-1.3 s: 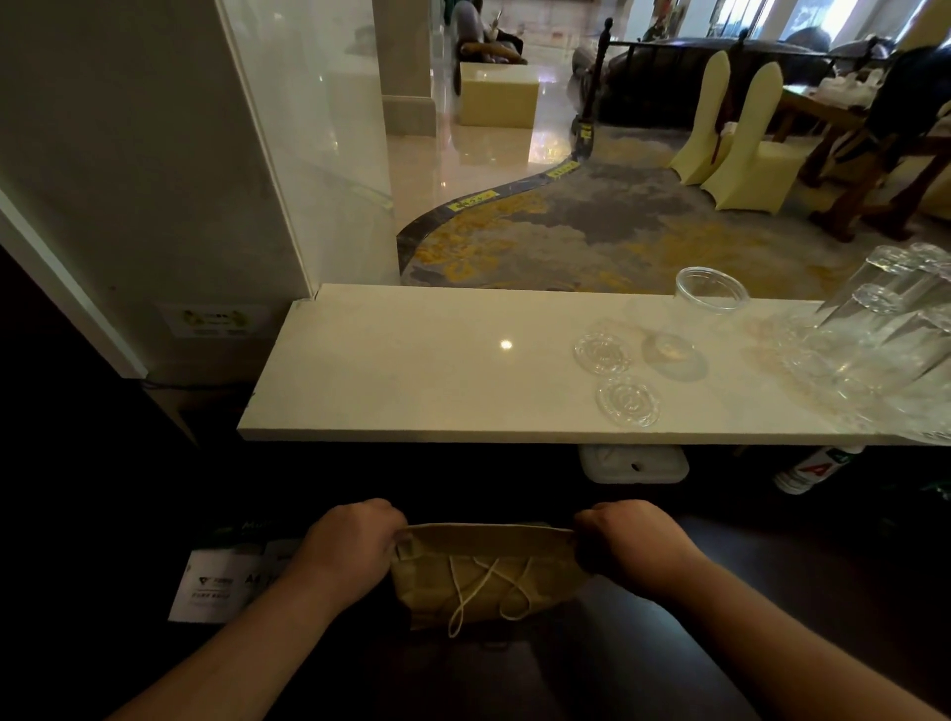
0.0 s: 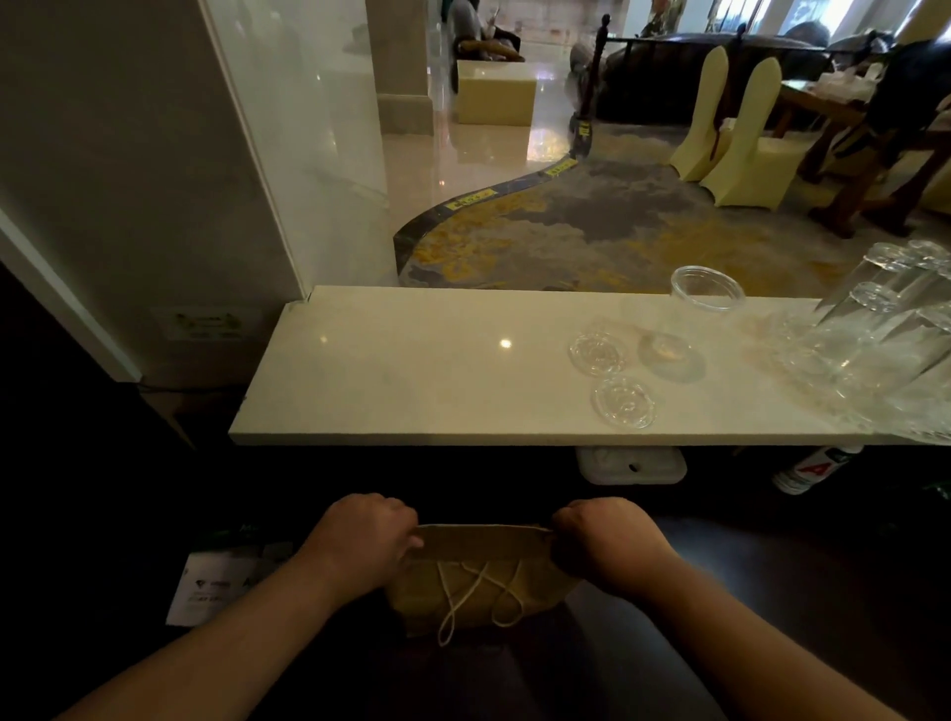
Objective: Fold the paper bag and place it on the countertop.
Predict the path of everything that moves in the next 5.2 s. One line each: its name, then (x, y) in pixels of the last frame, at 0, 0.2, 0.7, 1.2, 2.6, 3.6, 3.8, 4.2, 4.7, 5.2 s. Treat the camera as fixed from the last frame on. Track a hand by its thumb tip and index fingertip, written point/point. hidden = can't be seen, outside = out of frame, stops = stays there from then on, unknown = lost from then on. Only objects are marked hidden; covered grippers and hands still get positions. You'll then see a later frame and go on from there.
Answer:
brown paper bag with string handles: (478, 578) (470, 581) (477, 584) (477, 568) (449, 357) (443, 257) (444, 261) (439, 275) (440, 285) (439, 290)
left hand: (424, 535)/(406, 536) (391, 546)/(375, 550) (396, 563)/(388, 555) (382, 529)/(381, 544) (322, 294)/(308, 307) (342, 201)/(331, 213) (348, 207)/(336, 222) (349, 230)/(334, 239) (350, 239)/(339, 250) (353, 247)/(339, 256)
right hand: (560, 544)/(567, 539) (549, 538)/(558, 536) (574, 559)/(576, 550) (592, 541)/(598, 546) (589, 306)/(595, 315) (558, 220)/(555, 225) (554, 227)/(551, 233) (543, 241)/(543, 246) (541, 249)/(540, 254) (538, 256)/(538, 262)

